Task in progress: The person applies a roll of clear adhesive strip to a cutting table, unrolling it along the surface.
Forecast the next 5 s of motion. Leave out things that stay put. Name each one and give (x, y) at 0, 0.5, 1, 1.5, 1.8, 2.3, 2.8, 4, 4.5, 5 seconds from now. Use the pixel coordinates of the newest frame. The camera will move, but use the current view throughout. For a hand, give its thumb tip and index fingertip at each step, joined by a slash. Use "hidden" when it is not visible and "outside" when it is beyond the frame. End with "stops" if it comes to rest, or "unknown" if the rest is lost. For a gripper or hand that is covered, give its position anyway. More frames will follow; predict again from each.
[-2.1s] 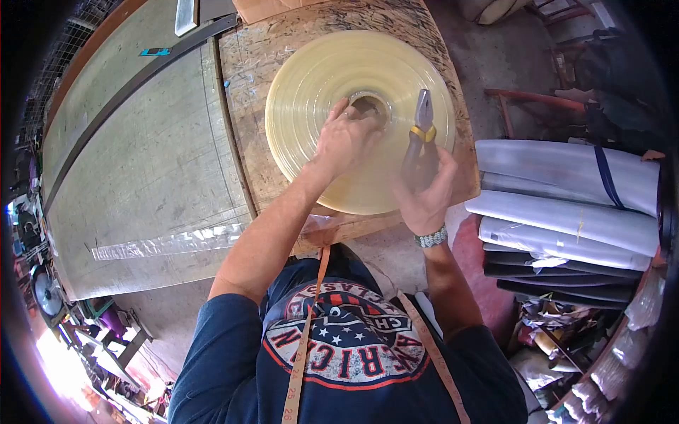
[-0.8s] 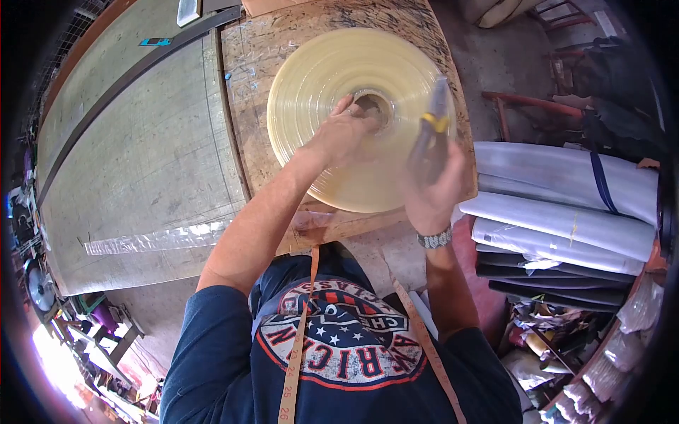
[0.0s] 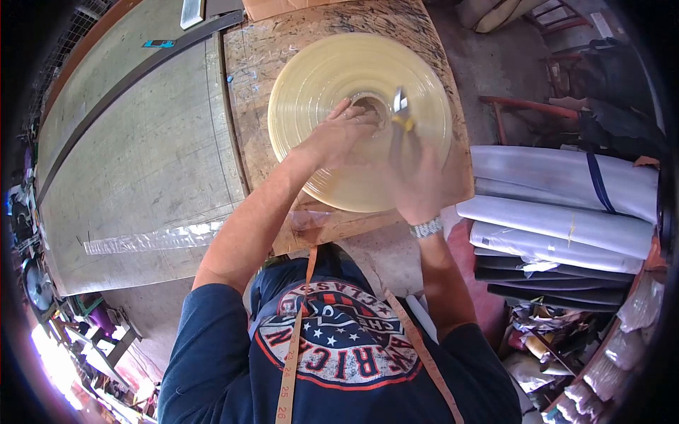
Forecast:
pliers with black and yellow handles: (403, 123) (467, 117) (385, 141) (442, 120) (452, 169) (432, 191) (182, 288) (72, 243) (75, 227) (64, 224)
left hand: (370, 169)/(375, 126) (370, 168)/(376, 128) (369, 168)/(374, 128) (366, 167)/(372, 129) (374, 175)/(369, 133) (186, 195)/(174, 170) (73, 255)/(71, 250) (71, 253)/(71, 249) (74, 269)/(75, 266) (73, 247)/(76, 244)
right hand: (380, 164)/(418, 137) (410, 156)/(459, 129) (376, 170)/(409, 150) (408, 155)/(437, 149) (431, 177)/(444, 163) (448, 163)/(446, 159) (198, 259)/(207, 255) (81, 246)/(85, 240) (87, 235)/(86, 223) (77, 228)/(81, 218)

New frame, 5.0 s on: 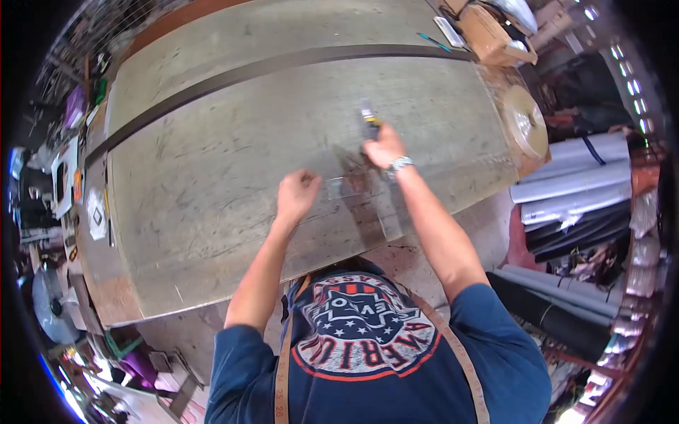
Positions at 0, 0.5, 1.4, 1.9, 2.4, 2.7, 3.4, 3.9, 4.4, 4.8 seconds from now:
pliers with black and yellow handles: (372, 122) (436, 163) (210, 252) (143, 254) (158, 275) (136, 269) (145, 225) (138, 236) stops
small metal nail: hidden hidden hidden hidden hidden hidden hidden hidden (66, 222) (48, 213)
left hand: (317, 178)/(311, 179) (362, 159)/(362, 155) (95, 271)/(99, 264) (72, 278)/(74, 274) (72, 227)/(73, 226) (73, 227)/(72, 228) (67, 225)/(65, 224) (64, 225)/(65, 224) (70, 229)/(69, 227) (70, 228)/(67, 220)
right hand: (371, 142)/(376, 133) (421, 177)/(425, 170) (215, 259)/(218, 249) (158, 264)/(158, 257) (166, 287)/(167, 279) (145, 283)/(146, 276) (146, 233)/(159, 226) (102, 211)/(104, 200) (66, 219)/(66, 218) (49, 217)/(50, 216)

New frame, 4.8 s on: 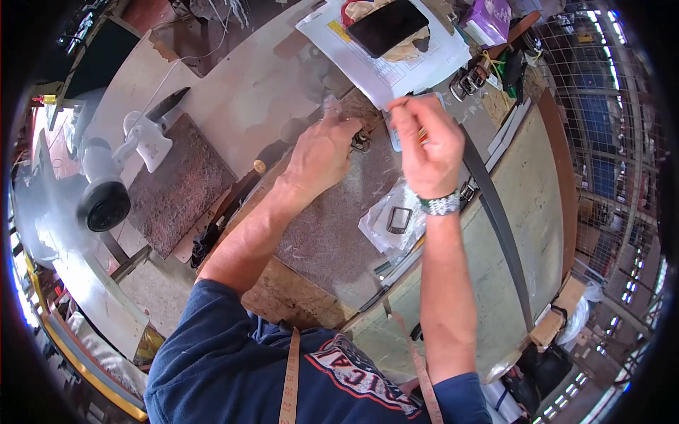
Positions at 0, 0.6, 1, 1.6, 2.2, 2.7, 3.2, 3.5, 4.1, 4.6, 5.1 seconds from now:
pliers with black and yellow handles: (417, 330) (417, 330) (417, 330) (434, 348) (436, 423) outside (475, 410) (488, 401) (511, 378) stops
small metal nail: (404, 98) (451, 297) (401, 347) (449, 387) (466, 399) hidden hidden hidden hidden hidden hidden
left hand: (345, 143)/(357, 121) (358, 158)/(377, 143) (393, 347)/(397, 338) (414, 383)/(415, 378) (463, 399)/(462, 398) (499, 392)/(500, 389) (510, 375)/(511, 373) (508, 371)/(510, 369) stops
right hand: (397, 108)/(397, 107) (469, 299)/(465, 292) (412, 355)/(410, 350) (420, 361)/(433, 350) outside/(435, 421) outside (473, 414)/(474, 411) (487, 404)/(487, 401) (507, 385)/(511, 379) (508, 378)/(514, 374) (509, 380)/(516, 376)

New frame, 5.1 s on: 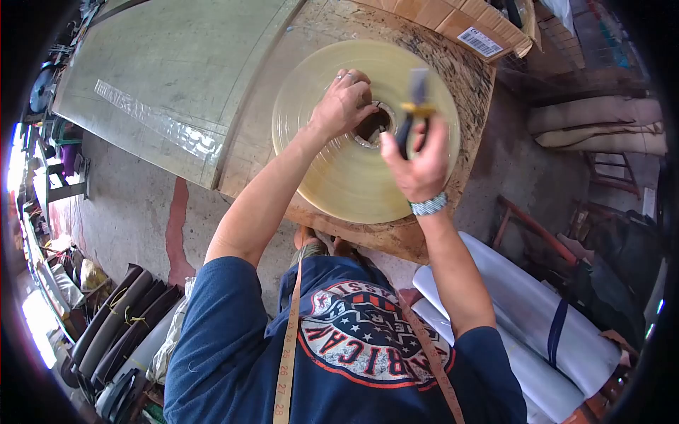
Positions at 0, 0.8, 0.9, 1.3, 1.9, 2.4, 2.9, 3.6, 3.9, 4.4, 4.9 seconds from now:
pliers with black and yellow handles: (418, 111) (389, 114) (408, 95) (463, 99) (244, 211) (178, 97) (325, 19) outside stops
left hand: (372, 109)/(366, 100) (372, 108)/(361, 101) (373, 108)/(362, 100) (372, 106)/(364, 94) (212, 242)/(223, 241) (104, 234)/(109, 235) (104, 220)/(105, 226) (92, 97)/(87, 104) stops
right hand: (383, 136)/(423, 106) (381, 142)/(414, 115) (375, 126)/(410, 105) (433, 128)/(459, 129) (231, 258)/(246, 209) (153, 129)/(177, 101) (299, 22)/(322, 23) outside outside outside outside

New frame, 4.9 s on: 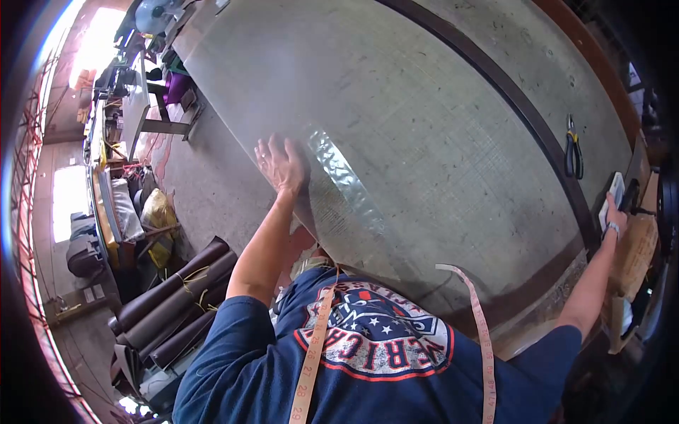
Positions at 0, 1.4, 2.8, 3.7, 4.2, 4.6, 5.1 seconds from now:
gray rectangular sharpening stone: (612, 201) (488, 253) (490, 251) stops
left hand: (289, 141)/(272, 134) (458, 286)/(459, 243) (457, 277)/(463, 242) stops
right hand: (609, 194)/(619, 217) (517, 285)/(533, 271) (506, 266)/(509, 251) (503, 254)/(503, 268) (505, 267)/(505, 250) (512, 260)/(516, 244) (533, 250)/(532, 244)

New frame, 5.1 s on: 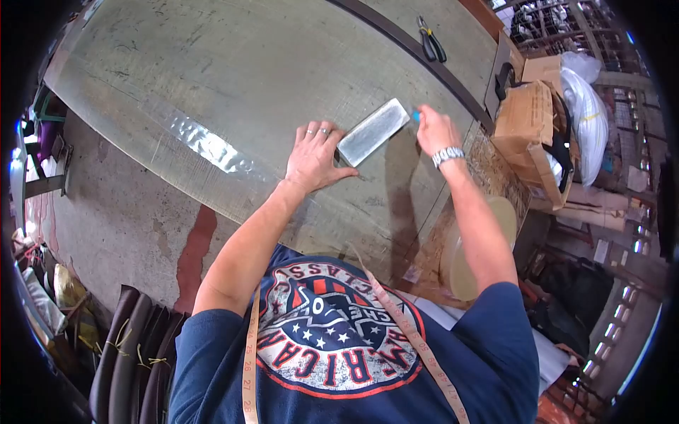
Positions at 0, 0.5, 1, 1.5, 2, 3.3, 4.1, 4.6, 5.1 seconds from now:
blue utility knife: (417, 117) (400, 124) (409, 112) (404, 114) hidden (387, 126) (373, 203) (385, 223) (393, 221)
left hand: (353, 171)/(344, 132) (352, 173)/(343, 133) (353, 176)/(345, 136) (353, 172)/(343, 133) (334, 174)/(324, 136) (293, 173)/(284, 145) (363, 185)/(362, 168) (394, 202)/(397, 196) (390, 204)/(403, 203)
right hand: (420, 118)/(417, 115) (394, 122)/(404, 138) (412, 112)/(415, 114) (410, 124)/(406, 110) (392, 120)/(403, 138) (391, 124)/(402, 135) (375, 181)/(368, 207) (386, 196)/(357, 202) (395, 208)/(359, 186)

